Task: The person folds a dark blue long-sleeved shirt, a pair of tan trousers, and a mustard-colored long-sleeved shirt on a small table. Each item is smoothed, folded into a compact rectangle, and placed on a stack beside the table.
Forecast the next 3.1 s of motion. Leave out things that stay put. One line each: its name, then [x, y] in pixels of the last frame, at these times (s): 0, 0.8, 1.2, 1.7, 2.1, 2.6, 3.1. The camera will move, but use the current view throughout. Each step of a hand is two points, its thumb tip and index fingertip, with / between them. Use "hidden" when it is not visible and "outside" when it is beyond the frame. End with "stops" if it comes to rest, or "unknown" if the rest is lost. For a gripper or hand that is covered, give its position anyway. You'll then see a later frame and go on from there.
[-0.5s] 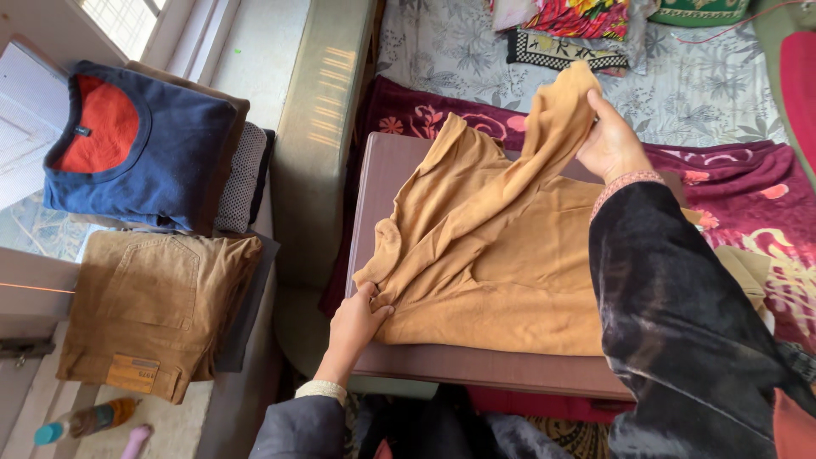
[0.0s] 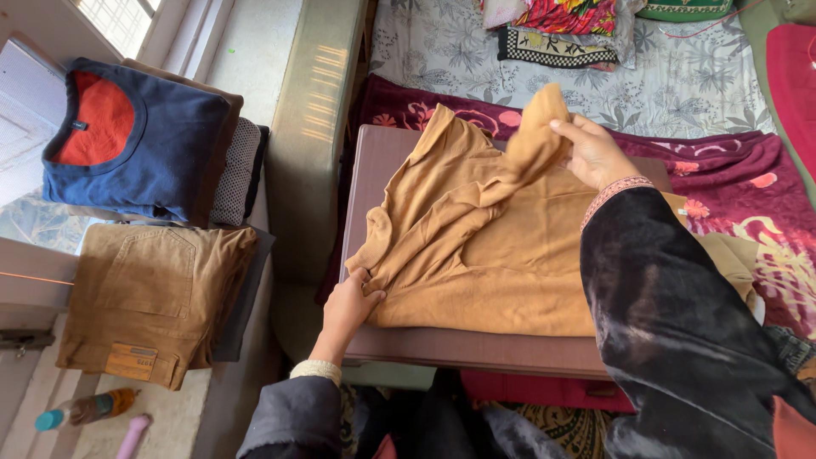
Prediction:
mustard long-sleeved shirt: [491, 236] [522, 241] [549, 243] [543, 248] [538, 246] [535, 245] [545, 249]
left hand: [385, 295]/[366, 282] [376, 288]/[366, 275] [433, 311]/[435, 292] [473, 325]/[472, 309] [483, 320]/[480, 314] [485, 324]/[485, 309] [480, 325]/[478, 319]
right hand: [556, 122]/[549, 115] [660, 289]/[660, 278] [668, 337]/[679, 317] [691, 341]/[701, 330] [674, 323]/[687, 325] [672, 327]/[684, 318] [691, 351]/[701, 339]

